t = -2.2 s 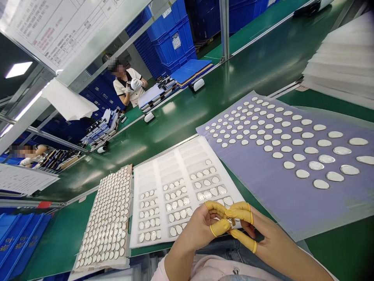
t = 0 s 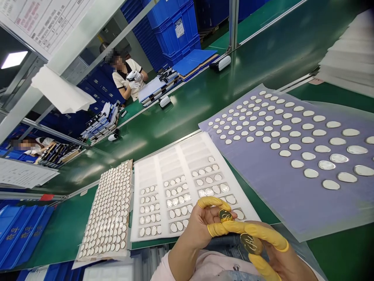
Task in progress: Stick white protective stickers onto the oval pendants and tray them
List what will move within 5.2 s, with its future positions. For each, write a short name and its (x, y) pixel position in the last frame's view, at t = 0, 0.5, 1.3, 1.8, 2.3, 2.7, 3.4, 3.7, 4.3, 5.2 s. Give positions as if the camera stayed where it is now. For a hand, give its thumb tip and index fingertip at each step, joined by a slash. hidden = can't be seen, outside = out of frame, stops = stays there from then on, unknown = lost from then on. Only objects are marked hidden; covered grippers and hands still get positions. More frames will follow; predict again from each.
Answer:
oval gold pendant with white back: (226, 216) (211, 189) (206, 170) (203, 162) stops
oval gold pendant with white back: (251, 243) (263, 220) (262, 220) (254, 222) (197, 171) (195, 165) (195, 165) (197, 164) stops
oval gold pendant with white back: (297, 164) (297, 164) (297, 164) (297, 164) (297, 164) (297, 164) (297, 164) (297, 164) (283, 164) (271, 200)
oval gold pendant with white back: (331, 185) (331, 185) (331, 185) (331, 185) (331, 185) (331, 185) (331, 185) (331, 185) (332, 185) (279, 202)
left hand: (230, 235)/(218, 205) (213, 194)/(209, 182) (213, 172)/(216, 175) (251, 215)/(244, 227) (200, 172)/(201, 178) (191, 167)/(194, 168) (189, 173)/(195, 171) (190, 174)/(198, 170) (283, 168)/(287, 169) (273, 204)/(269, 207)
right hand: (248, 250)/(242, 229) (258, 220)/(252, 209) (259, 224)/(262, 215) (252, 224)/(254, 215) (248, 216)/(244, 202) (256, 214)/(251, 200) (258, 211)/(251, 199) (259, 209)/(251, 198) (330, 185)/(324, 187) (288, 209)/(279, 207)

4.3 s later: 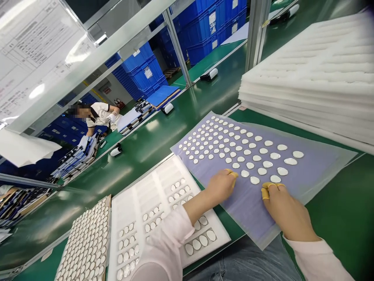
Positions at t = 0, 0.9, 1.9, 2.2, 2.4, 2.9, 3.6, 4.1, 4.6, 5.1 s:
oval gold pendant with white back: (234, 175) (221, 214) (189, 259) (194, 259) (193, 263) (193, 257) (186, 259) (187, 257) (188, 254) (171, 210)
oval gold pendant with white back: (267, 187) (222, 215) (198, 251) (199, 261) (197, 259) (194, 255) (201, 258) (202, 255) (206, 265) (202, 253)
left hand: (233, 180)/(237, 179) (219, 218)/(219, 221) (192, 273)/(181, 242) (193, 267)/(190, 249) (191, 263)/(194, 255) (187, 251)/(192, 245) (181, 276)/(182, 239) (181, 275)/(183, 237) (183, 271)/(184, 234) (172, 214)/(170, 205)
right hand: (265, 188)/(264, 189) (227, 220)/(225, 220) (204, 255)/(200, 259) (195, 246)/(201, 262) (191, 254)/(199, 261) (197, 256)/(184, 249) (203, 266)/(199, 250) (204, 263)/(202, 245) (210, 270)/(199, 245) (207, 261)/(194, 240)

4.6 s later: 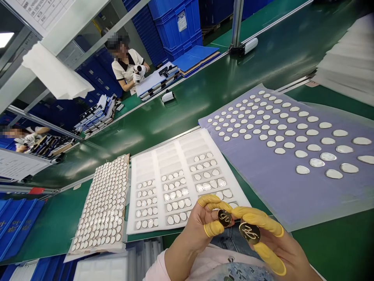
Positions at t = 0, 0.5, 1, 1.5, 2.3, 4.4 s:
oval gold pendant with white back: (225, 218) (199, 178) (189, 160) stops
oval gold pendant with white back: (250, 233) (235, 222) (244, 212) (246, 214) (185, 170) hidden
oval gold pendant with white back: (280, 151) (280, 151) (280, 151) (280, 151) (280, 151) (292, 163)
left hand: (223, 230)/(217, 201) (201, 181)/(198, 173) (188, 160)/(191, 159) (219, 191)/(216, 195) (183, 171)/(185, 175) (289, 167)/(287, 169)
right hand: (250, 237)/(240, 214) (237, 227)/(230, 209) (242, 216)/(236, 200) (240, 214)/(237, 204) (233, 212)/(227, 197) (307, 175)/(301, 178)

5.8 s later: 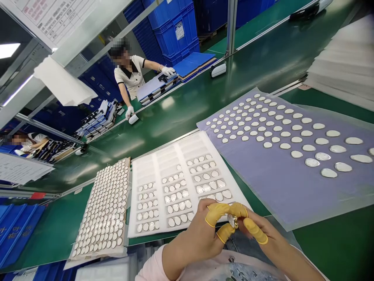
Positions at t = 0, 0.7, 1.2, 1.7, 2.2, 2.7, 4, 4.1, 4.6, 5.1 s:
oval gold pendant with white back: (231, 221) (231, 216) (230, 220) (224, 220) (221, 211) (174, 169) stops
oval gold pendant with white back: (236, 222) (234, 219) (235, 219) (249, 229) (232, 237) (230, 225) (242, 222) (242, 221) (233, 218) (174, 175)
left hand: (227, 226)/(233, 211) (224, 212)/(229, 211) (232, 222)/(232, 217) (223, 232)/(221, 212) (220, 225)/(216, 206) (174, 175)/(175, 168) (232, 216)/(234, 228) (234, 215)/(232, 227) (234, 215)/(227, 221) (174, 174)/(175, 178)
right hand: (240, 215)/(236, 227) (232, 220)/(229, 216) (233, 226)/(227, 219) (247, 236)/(246, 222) (231, 244)/(226, 230) (232, 229)/(225, 216) (241, 230)/(239, 214) (239, 230)/(240, 215) (237, 216)/(234, 213) (238, 208)/(232, 207)

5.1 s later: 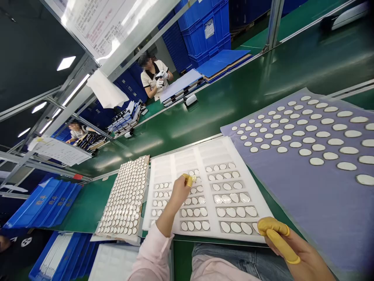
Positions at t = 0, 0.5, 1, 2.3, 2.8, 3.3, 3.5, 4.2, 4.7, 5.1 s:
oval gold pendant with white back: (192, 180) (186, 175) hidden (187, 174) stops
oval gold pendant with white back: (254, 149) (254, 149) (254, 149) (277, 202) (257, 233) (254, 248) (253, 250) (250, 242) (250, 240) (246, 243)
oval gold pendant with white back: (316, 161) (316, 161) (316, 161) (282, 204) (259, 235) (263, 249) (259, 250) (254, 243) (259, 246) (272, 251)
left hand: (191, 179)/(191, 183) (184, 177)/(187, 179) (206, 168)/(210, 168) (274, 207)/(268, 210) (262, 251)/(250, 239) (257, 262)/(244, 235) (250, 256)/(251, 243) (248, 234)/(244, 237) (248, 241)/(247, 232) (242, 257)/(246, 234)
right hand: (265, 231)/(257, 229) (280, 234)/(270, 231) (304, 205)/(301, 201) (287, 211)/(280, 211) (267, 245)/(264, 253) (271, 249)/(262, 246) (268, 249)/(258, 254) (253, 248)/(246, 236) (260, 252)/(255, 238) (278, 262)/(272, 240)

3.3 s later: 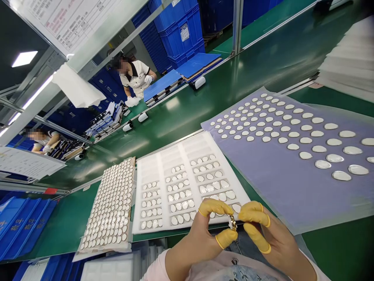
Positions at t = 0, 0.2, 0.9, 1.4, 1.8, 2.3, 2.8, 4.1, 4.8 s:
oval gold pendant with white back: (232, 222) (231, 224) (229, 219) (229, 217) (225, 221) (226, 218) (202, 199) (166, 171) (166, 171)
oval gold pendant with white back: (239, 222) (236, 224) (232, 219) (236, 221) (245, 222) (244, 219) (241, 216) (220, 214) (155, 177)
left hand: (235, 234)/(224, 214) (230, 231)/(230, 219) (227, 212)/(225, 217) (228, 218)/(227, 212) (224, 233)/(226, 213) (228, 238)/(224, 212) (203, 204)/(202, 193) (215, 211)/(218, 216) (157, 178)/(156, 176)
right hand: (245, 221)/(238, 220) (243, 221)/(236, 228) (233, 225)/(226, 215) (237, 226)/(233, 215) (250, 230)/(245, 213) (247, 228)/(245, 211) (241, 221)/(239, 209) (223, 218)/(221, 208) (228, 208)/(224, 197)

